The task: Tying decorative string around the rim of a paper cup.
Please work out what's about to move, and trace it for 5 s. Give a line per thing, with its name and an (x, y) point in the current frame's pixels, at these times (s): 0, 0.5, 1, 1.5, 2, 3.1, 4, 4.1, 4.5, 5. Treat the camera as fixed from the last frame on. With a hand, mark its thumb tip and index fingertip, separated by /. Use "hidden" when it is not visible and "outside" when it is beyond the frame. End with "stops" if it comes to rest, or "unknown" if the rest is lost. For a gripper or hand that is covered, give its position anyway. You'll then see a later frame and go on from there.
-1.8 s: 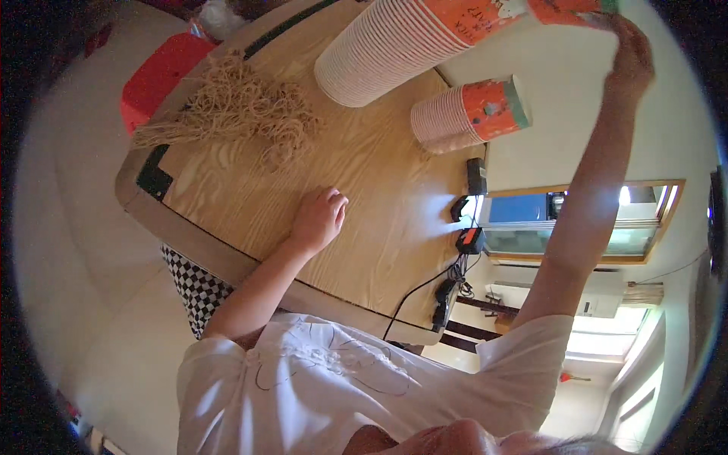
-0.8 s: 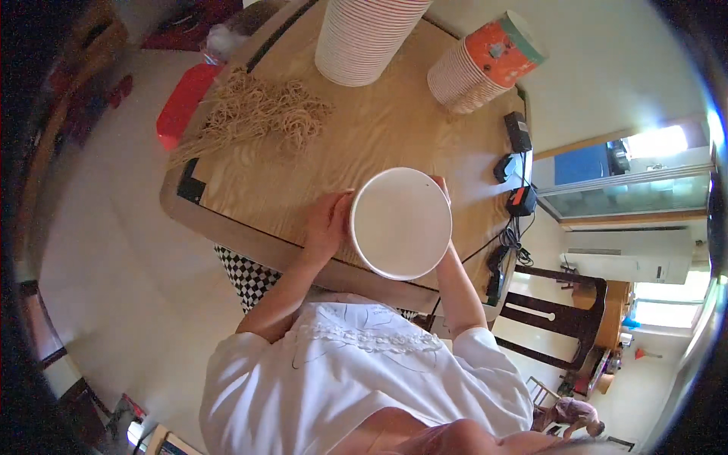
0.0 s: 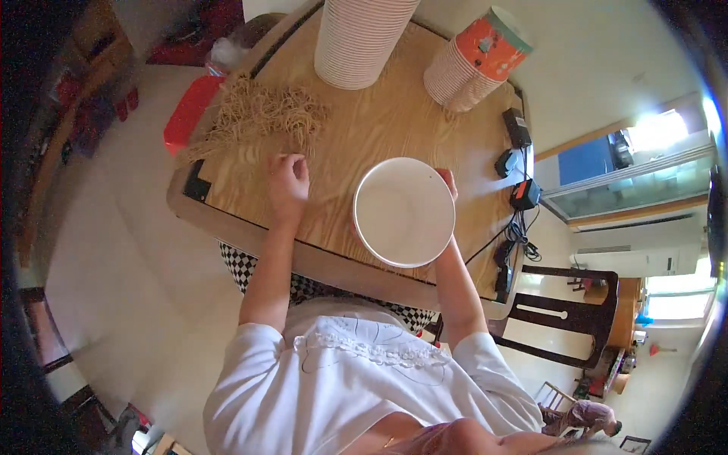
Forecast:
orange paper cup with white inside: (404, 213) (406, 214) (403, 215) (395, 242) stops
left hand: (303, 162)/(298, 157) (299, 71)/(294, 74) (355, 135)/(348, 140) (393, 210)/(396, 213) (411, 204)/(410, 201) (418, 198)/(415, 197) (418, 203)/(412, 201) (418, 203)/(412, 201) (416, 202)/(410, 201) (423, 208)/(424, 206)
right hand: (428, 178)/(432, 178) (428, 180)/(432, 180) (444, 171)/(439, 171) (416, 214)/(422, 190) (426, 205)/(427, 206) (444, 188)/(440, 187) (430, 204)/(423, 195) (430, 203)/(423, 195) (426, 205)/(420, 200) (431, 214)/(436, 199)

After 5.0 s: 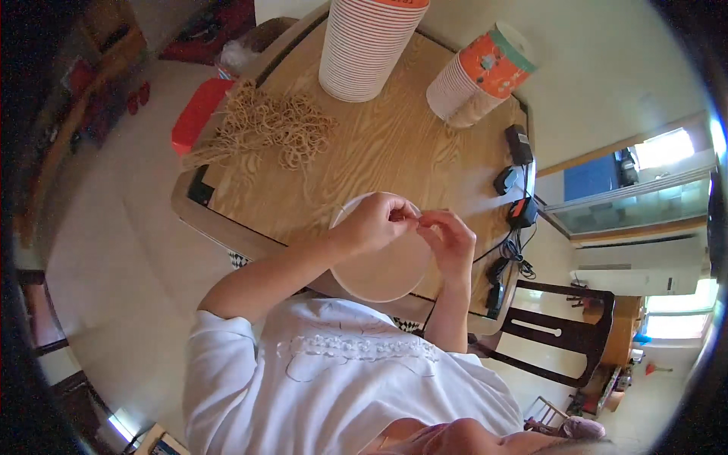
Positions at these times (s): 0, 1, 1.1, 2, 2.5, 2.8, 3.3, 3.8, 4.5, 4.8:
orange paper cup with white inside: (382, 259) (382, 257) (382, 257) (381, 260) (383, 273) (388, 286) (377, 295) (382, 295) (387, 291) (389, 292)
strand of tan twine: (317, 207) (329, 205) (330, 205) (328, 205) (330, 200) (330, 211) (329, 222) (330, 222) (327, 215) (328, 215)
left hand: (414, 224)/(415, 222) (404, 219)/(401, 215) (404, 219)/(401, 215) (403, 216)/(400, 215) (399, 220)/(393, 213) (405, 230)/(402, 228) (394, 239)/(394, 239) (392, 239)/(389, 235) (384, 230)/(381, 234) (389, 241)/(390, 235)
right hand: (421, 230)/(427, 216) (440, 209)/(432, 209) (437, 210)/(430, 209) (414, 214)/(409, 211) (415, 218)/(414, 216) (413, 215)/(412, 214) (399, 221)/(391, 211) (398, 228)/(395, 225) (411, 222)/(414, 230) (412, 226)/(411, 227)

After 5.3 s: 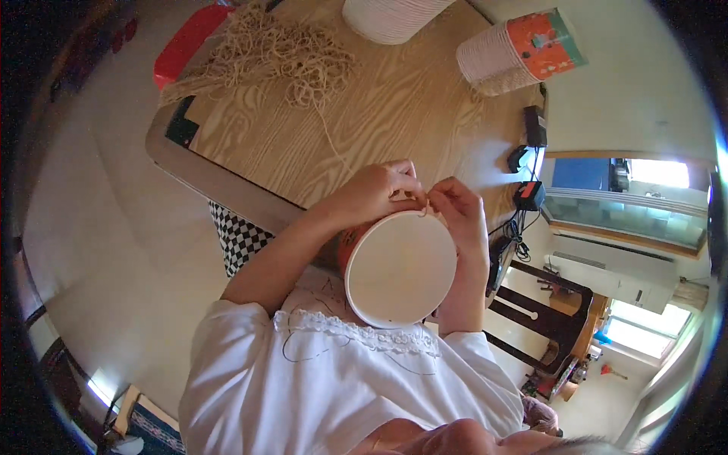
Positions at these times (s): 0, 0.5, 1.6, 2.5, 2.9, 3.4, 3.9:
strand of tan twine: (344, 163) (344, 161) (343, 159) (344, 154) (344, 157) (334, 148) (337, 151)
left hand: (420, 215)/(419, 204) (420, 198)/(420, 198) (418, 190)/(418, 196) (416, 196)/(418, 192) (417, 196)/(416, 192) (412, 190)/(412, 187) (407, 185)/(406, 180)
right hand: (432, 196)/(430, 198) (431, 203)/(432, 202) (433, 204)/(432, 202) (426, 195)/(429, 191) (427, 195)/(429, 189) (422, 200)/(424, 194) (416, 202)/(422, 195)

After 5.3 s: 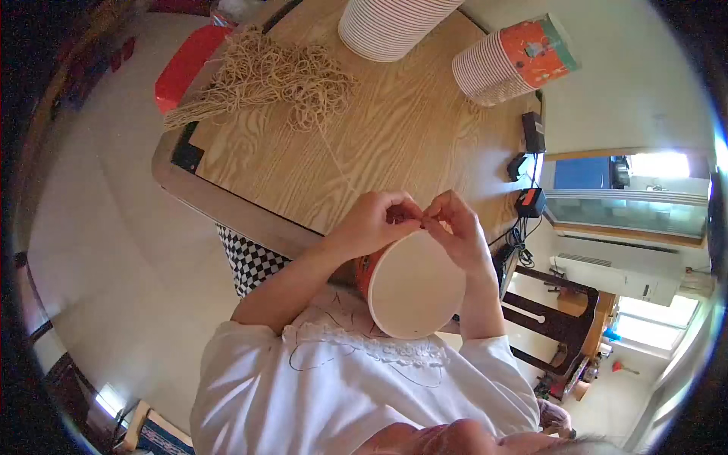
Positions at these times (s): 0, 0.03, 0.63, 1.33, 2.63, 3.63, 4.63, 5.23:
strand of tan twine: (346, 180) (346, 180) (345, 181) (343, 181) (344, 177) (348, 165) (354, 165) (358, 163)
left hand: (418, 226)/(417, 217) (417, 226)/(417, 217) (411, 228)/(411, 221) (414, 218)/(415, 207) (409, 206)/(406, 205) (412, 199)/(409, 198) (412, 203)/(410, 194) (424, 209)/(421, 208)
right hand: (423, 223)/(431, 217) (423, 223)/(431, 217) (425, 225)/(429, 220) (423, 225)/(429, 224) (428, 222)/(429, 221) (417, 210)/(418, 203) (423, 204)/(423, 199) (437, 192)/(428, 193)

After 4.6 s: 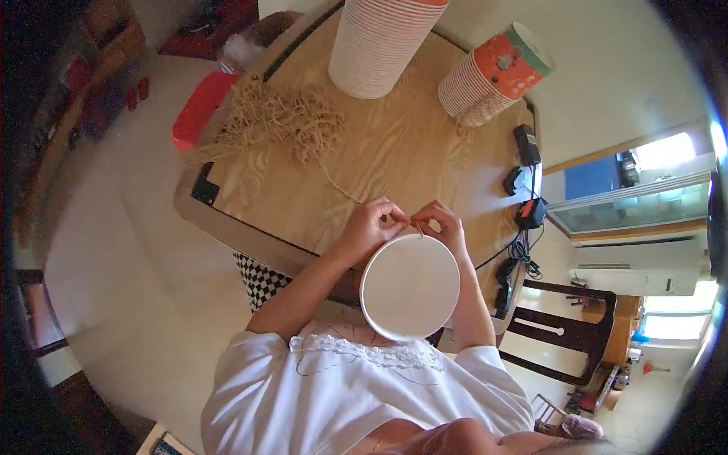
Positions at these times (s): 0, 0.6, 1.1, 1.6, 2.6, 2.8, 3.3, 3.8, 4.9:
orange paper cup with white inside: (409, 287) (403, 293) (399, 299) (399, 301) (400, 300) (401, 300) (400, 298) (394, 294) (391, 297)
strand of tan twine: (350, 196) (353, 193) (411, 227) (408, 226) (412, 236) (412, 238) (366, 202) (367, 200) (362, 197)
left hand: (405, 225)/(402, 217) (416, 229)/(414, 229) (406, 233)/(406, 233) (403, 225)/(405, 230) (403, 230)/(402, 235) (410, 234)/(409, 240) (404, 231)/(405, 231) (402, 226)/(402, 227) (395, 223)/(398, 221)
right hand: (416, 225)/(416, 221) (426, 212)/(419, 215) (425, 219)/(422, 220) (426, 224)/(422, 225) (432, 219)/(427, 221) (415, 218)/(414, 221) (414, 245)/(414, 242) (406, 241)/(408, 236) (403, 235)/(407, 230)

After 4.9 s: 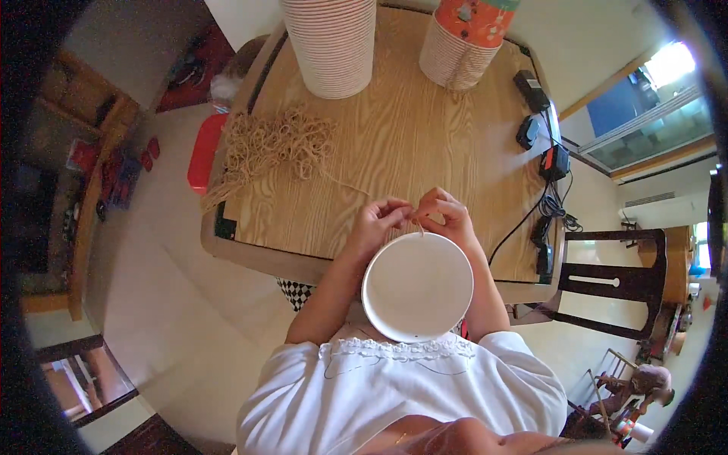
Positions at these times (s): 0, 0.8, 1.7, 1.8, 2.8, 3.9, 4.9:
orange paper cup with white inside: (417, 287) (417, 287) (415, 290) (415, 290) (422, 262) (402, 210) (402, 227)
strand of tan twine: (366, 195) (364, 195) (371, 197) (371, 197) (382, 206) (325, 223) (364, 301)
left hand: (407, 211)/(411, 208) (402, 211)/(405, 205) (418, 225)/(418, 220) (417, 226)/(417, 221) (361, 206)/(365, 196) (318, 226)/(313, 225) (336, 288)/(337, 278)
right hand: (416, 221)/(418, 216) (422, 237)/(421, 231) (428, 237)/(425, 232) (428, 237)/(424, 232) (456, 223)/(448, 219) (444, 198)/(441, 191) (443, 338)/(434, 335)

